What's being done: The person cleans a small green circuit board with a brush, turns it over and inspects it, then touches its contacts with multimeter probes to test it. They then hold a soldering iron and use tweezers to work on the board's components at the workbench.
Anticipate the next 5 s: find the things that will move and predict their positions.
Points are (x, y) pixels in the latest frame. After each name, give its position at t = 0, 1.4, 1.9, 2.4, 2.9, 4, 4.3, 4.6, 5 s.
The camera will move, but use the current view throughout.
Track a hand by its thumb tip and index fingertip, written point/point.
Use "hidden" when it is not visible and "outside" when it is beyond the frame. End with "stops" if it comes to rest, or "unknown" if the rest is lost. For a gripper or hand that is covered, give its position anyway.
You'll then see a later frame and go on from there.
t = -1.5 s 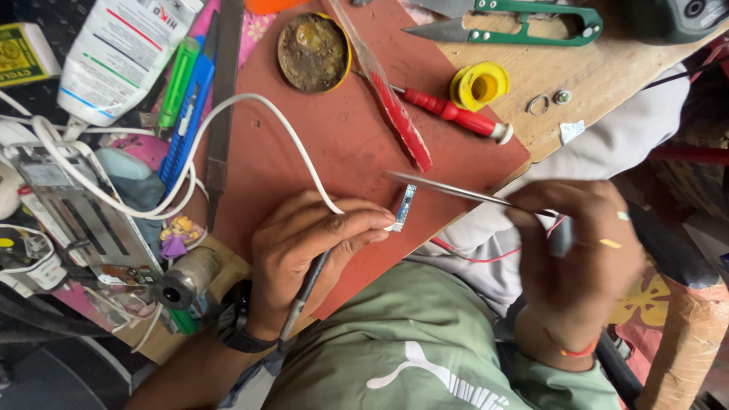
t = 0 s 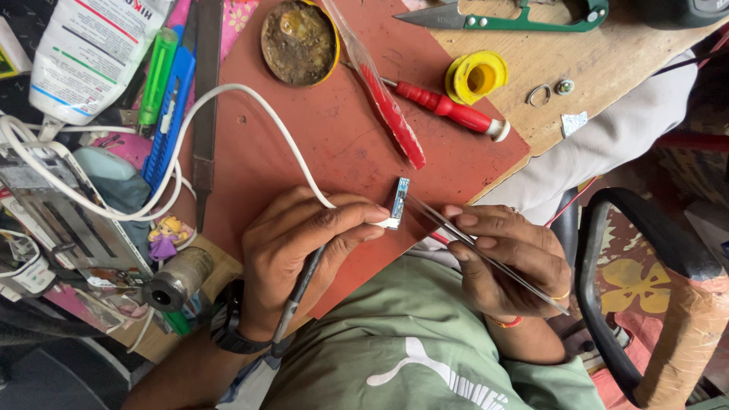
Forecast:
metal tweezers: (487, 255) (489, 239) (491, 237) (502, 241) (502, 246) (495, 231) (495, 234) (497, 236) (504, 237)
right hand: (456, 243)/(496, 241) (460, 219)/(490, 223) (461, 220)/(497, 220) (483, 229)/(522, 231) (482, 239)/(524, 238) (468, 214)/(511, 216) (470, 219)/(514, 219) (471, 221)/(509, 221) (478, 223)/(518, 225)

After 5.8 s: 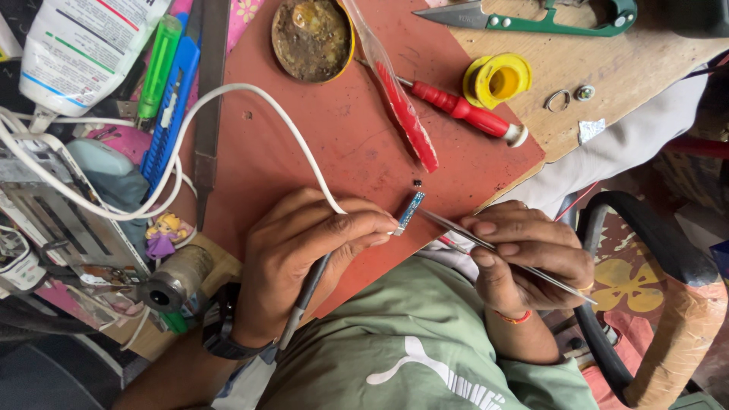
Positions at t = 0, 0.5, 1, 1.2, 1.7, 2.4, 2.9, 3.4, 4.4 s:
small blue-green circuit board: (410, 213) (410, 212) (410, 211) (409, 211) (409, 211) (409, 210) (404, 226) (359, 192) (367, 195)
metal tweezers: (507, 255) (505, 252) (506, 251) (522, 252) (467, 225) (574, 296) (632, 311) (613, 290) (503, 272)
black pen-shaped soldering iron: (305, 295) (307, 292) (308, 290) (307, 290) (308, 291) (308, 290) (305, 295) (260, 272) (260, 275)
white cable with plug: (281, 109) (281, 109) (282, 108) (280, 107) (281, 109) (281, 108) (279, 110) (244, 58) (252, 64)
left hand: (380, 239)/(387, 214) (383, 237)/(388, 214) (384, 236)/(386, 213) (384, 236)/(386, 213) (383, 236)/(385, 214) (382, 236)/(384, 213) (380, 246)/(381, 223) (334, 198)/(333, 186) (348, 197)/(344, 181)
right hand: (484, 247)/(517, 249) (481, 238)/(512, 244) (480, 238)/(517, 243) (512, 254)/(533, 245) (427, 256)/(431, 207) (562, 298)/(557, 230) (660, 346)/outside (642, 318)/(637, 281) (483, 260)/(495, 261)

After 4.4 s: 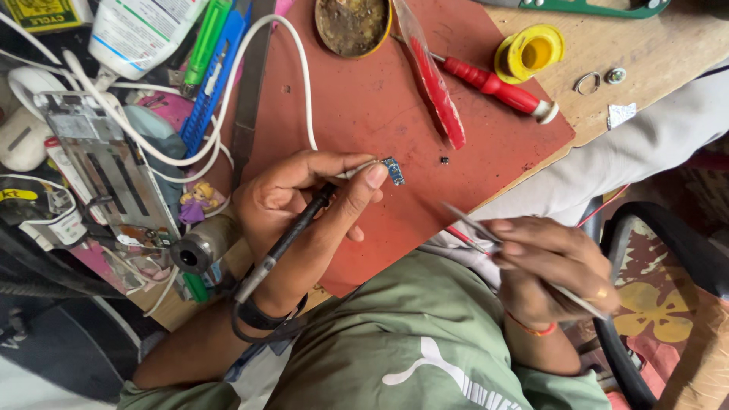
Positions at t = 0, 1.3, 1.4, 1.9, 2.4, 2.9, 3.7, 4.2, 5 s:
small blue-green circuit board: (393, 171) (395, 169) (395, 169) (397, 175) (404, 169) (416, 171) stops
metal tweezers: (524, 261) (474, 239) (474, 239) (510, 241) (567, 253) (580, 222) (535, 210) (509, 256) (515, 234)
black pen-shaped soldering iron: (286, 240) (301, 242) (301, 242) (302, 243) (311, 239) (319, 259) (326, 262) (326, 262) (330, 249)
white cable with plug: (295, 36) (299, 49) (299, 49) (298, 44) (284, 43) (292, 53) (299, 56) stops
left hand: (375, 171)/(371, 157) (382, 179)/(374, 157) (381, 178)/(374, 156) (376, 181)/(379, 153) (377, 193)/(380, 177) (386, 196)/(336, 217) (389, 200)/(342, 219) (389, 200)/(341, 221) (386, 198)/(367, 195)
right hand: (505, 247)/(516, 250) (452, 221)/(471, 222) (452, 223)/(470, 222) (491, 236)/(508, 227) (559, 265)/(579, 246) (577, 252)/(559, 217) (520, 241)/(511, 193) (494, 241)/(499, 222) (483, 211)/(498, 191)

